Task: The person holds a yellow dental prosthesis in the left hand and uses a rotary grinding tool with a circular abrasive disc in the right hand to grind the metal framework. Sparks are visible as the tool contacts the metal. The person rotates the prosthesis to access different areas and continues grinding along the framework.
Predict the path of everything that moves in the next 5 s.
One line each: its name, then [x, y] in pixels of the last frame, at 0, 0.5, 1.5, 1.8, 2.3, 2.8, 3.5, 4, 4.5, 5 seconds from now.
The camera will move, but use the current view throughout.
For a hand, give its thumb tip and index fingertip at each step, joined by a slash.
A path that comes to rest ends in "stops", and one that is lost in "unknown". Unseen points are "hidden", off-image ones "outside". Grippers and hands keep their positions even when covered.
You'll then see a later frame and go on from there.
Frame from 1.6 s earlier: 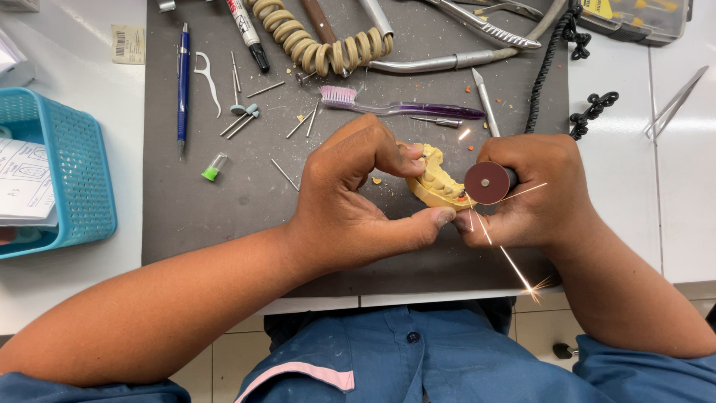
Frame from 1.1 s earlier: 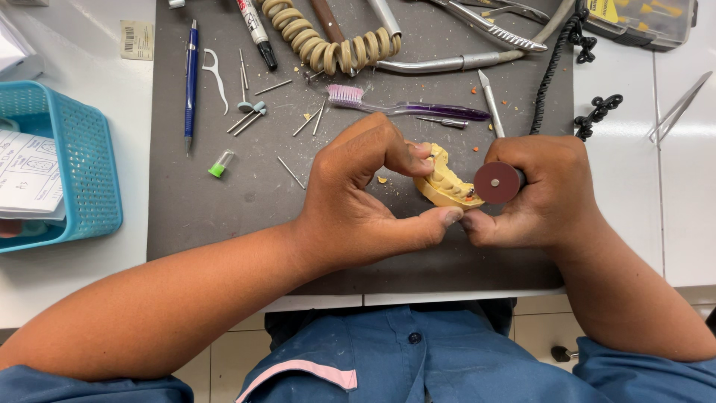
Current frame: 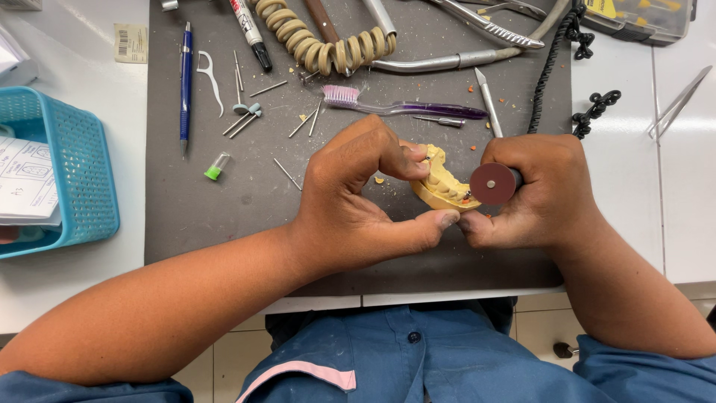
rotary grinder with red-brown abrasive disc: [500, 182] [499, 181] [499, 181] [498, 182] [499, 181] [497, 182] [506, 190] [499, 198] stops

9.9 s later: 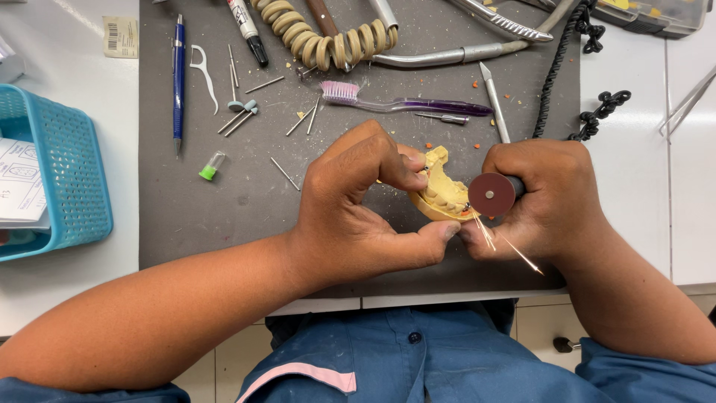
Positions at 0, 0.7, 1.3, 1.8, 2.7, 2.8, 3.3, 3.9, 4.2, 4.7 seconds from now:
left hand: [444, 233]/[405, 197] [446, 234]/[403, 200] [443, 231]/[403, 195] [443, 232]/[402, 196] [443, 233]/[403, 193] [442, 231]/[401, 197] [442, 227]/[405, 182] [446, 230]/[402, 195] [447, 235]/[409, 198] [447, 235]/[407, 201]

